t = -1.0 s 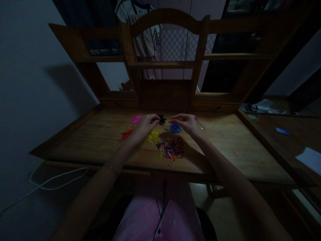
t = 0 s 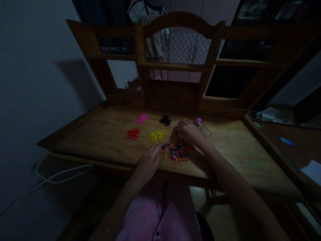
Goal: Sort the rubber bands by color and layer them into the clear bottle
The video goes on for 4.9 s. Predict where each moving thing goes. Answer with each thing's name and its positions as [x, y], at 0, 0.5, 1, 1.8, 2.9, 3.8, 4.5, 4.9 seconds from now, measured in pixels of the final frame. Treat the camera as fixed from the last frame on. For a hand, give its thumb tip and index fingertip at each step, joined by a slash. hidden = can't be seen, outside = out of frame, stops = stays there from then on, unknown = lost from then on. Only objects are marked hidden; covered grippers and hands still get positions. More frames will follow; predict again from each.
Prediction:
pink rubber band: hidden hidden [164, 148] [164, 145] [139, 116] hidden hidden hidden
pink rubber band: hidden hidden hidden hidden hidden hidden [176, 154] [173, 141]
left hand: [159, 151]/[167, 144] [164, 149]/[168, 145] [163, 149]/[168, 144] [163, 146]/[165, 144] [139, 117]/[139, 116] [178, 164]/[178, 160] [176, 156]/[176, 155] [175, 144]/[174, 144]
right hand: [180, 132]/[176, 134] [173, 138]/[171, 138] [172, 148]/[168, 147] [169, 146]/[166, 144] [184, 143]/[182, 139] [181, 144]/[179, 143] [180, 143]/[179, 142] [179, 145]/[174, 138]

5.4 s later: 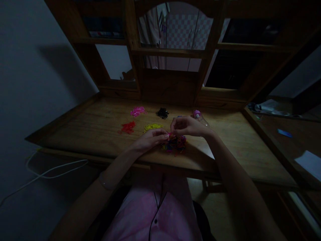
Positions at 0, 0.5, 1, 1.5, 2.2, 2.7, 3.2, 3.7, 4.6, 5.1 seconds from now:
pink rubber band: [169, 136] [166, 134] [167, 130] [170, 131] [141, 123] [139, 111] hidden hidden hidden hidden
red rubber band: [171, 135] [170, 137] [171, 135] [172, 132] [171, 130] [167, 126] [149, 129] [144, 131] hidden hidden
left hand: [169, 137]/[170, 137] [166, 135]/[167, 133] [165, 133]/[166, 129] [168, 134]/[169, 130] [141, 123]/[141, 121] [145, 111]/[145, 109] [150, 130]/[151, 129] [146, 134]/[147, 132] [166, 151]/[169, 150] [164, 149]/[167, 150]
right hand: [174, 135]/[173, 132] [175, 137]/[173, 134] [174, 136]/[174, 131] [173, 133]/[173, 130] [175, 130]/[177, 127] [171, 127]/[172, 126] [168, 127]/[166, 125] [171, 126]/[170, 125] [169, 131]/[167, 132] [172, 127]/[169, 127]

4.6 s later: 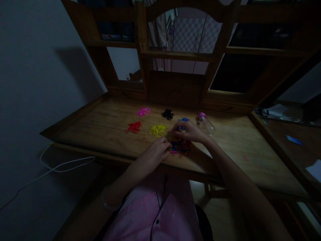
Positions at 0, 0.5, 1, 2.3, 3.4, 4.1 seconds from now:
yellow rubber band: hidden [172, 147] [159, 131] hidden hidden hidden
left hand: [171, 152]/[174, 151] [170, 150]/[172, 151] [160, 133]/[159, 131] [168, 150]/[170, 150] [170, 131]/[170, 130] [167, 136]/[171, 136]
right hand: [175, 133]/[172, 133] [178, 128]/[175, 129] [180, 125]/[177, 125] [181, 122]/[178, 122] [173, 130]/[171, 130] [186, 116]/[183, 116]

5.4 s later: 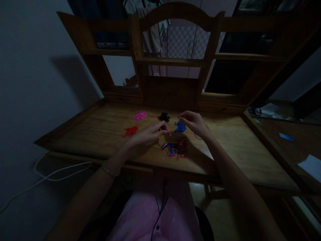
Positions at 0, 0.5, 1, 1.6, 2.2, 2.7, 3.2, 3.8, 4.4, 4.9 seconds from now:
red rubber band: [169, 133] [168, 130] [130, 130] hidden hidden hidden hidden hidden hidden hidden
pink rubber band: [170, 135] [170, 131] [171, 130] [143, 115] hidden hidden hidden hidden hidden hidden
yellow rubber band: hidden hidden hidden hidden hidden hidden [174, 146] [152, 131] hidden hidden
left hand: [168, 132]/[168, 133] [169, 130]/[168, 130] [129, 129]/[129, 129] [124, 137]/[127, 134] [145, 145]/[148, 141] [177, 153]/[178, 153] [175, 147]/[175, 147] [152, 133]/[153, 130] [171, 141]/[171, 142] [173, 136]/[173, 134]
right hand: [180, 119]/[178, 119] [171, 133]/[171, 133] [171, 131]/[171, 132] [146, 115]/[146, 114] [178, 112]/[176, 113] [182, 121]/[179, 121] [183, 120]/[181, 120] [175, 144]/[175, 142] [177, 140]/[176, 139] [177, 134]/[176, 134]

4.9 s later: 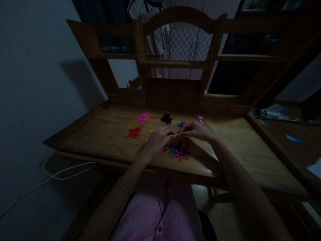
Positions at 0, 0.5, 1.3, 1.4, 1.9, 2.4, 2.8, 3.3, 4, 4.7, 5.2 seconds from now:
yellow rubber band: [177, 135] [176, 134] [162, 136] hidden hidden hidden hidden hidden hidden hidden hidden
pink rubber band: hidden hidden hidden hidden hidden hidden hidden [167, 147] [173, 143] [174, 143] [171, 141]
left hand: [175, 137]/[175, 136] [176, 136]/[177, 135] [162, 138]/[164, 137] [166, 138]/[169, 136] [171, 140]/[173, 138] [154, 135]/[157, 131] [166, 151]/[170, 144] [166, 148]/[166, 145] [175, 146]/[170, 143] [173, 144]/[170, 142] [170, 142]/[166, 138]
right hand: [180, 135]/[179, 136] [179, 135]/[178, 135] [176, 142]/[175, 140] [176, 140]/[174, 140] [175, 139]/[175, 133] [177, 128]/[178, 129] [179, 126]/[179, 128] [175, 135]/[174, 134] [175, 142]/[175, 140] [178, 143]/[175, 139] [174, 144]/[174, 145]

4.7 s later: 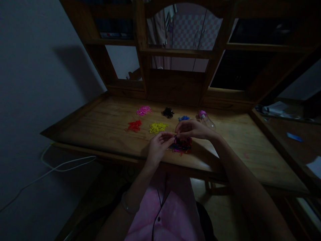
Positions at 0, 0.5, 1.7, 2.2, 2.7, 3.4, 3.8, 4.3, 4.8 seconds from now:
pink rubber band: [176, 137] [173, 135] [184, 118] [145, 118] [145, 109] hidden hidden hidden hidden
left hand: [175, 139]/[172, 136] [171, 136]/[167, 132] [182, 119]/[183, 116] [146, 120]/[145, 118] [147, 110]/[147, 108] [168, 148]/[167, 148] [170, 144]/[170, 145] [185, 140]/[185, 133] [185, 136]/[185, 134]
right hand: [180, 137]/[177, 133] [176, 138]/[175, 139] [183, 121]/[181, 124] [182, 122]/[179, 124] [183, 127]/[181, 128] [189, 138]/[187, 138] [189, 135]/[187, 135] [189, 137]/[187, 136] [187, 137]/[186, 136]

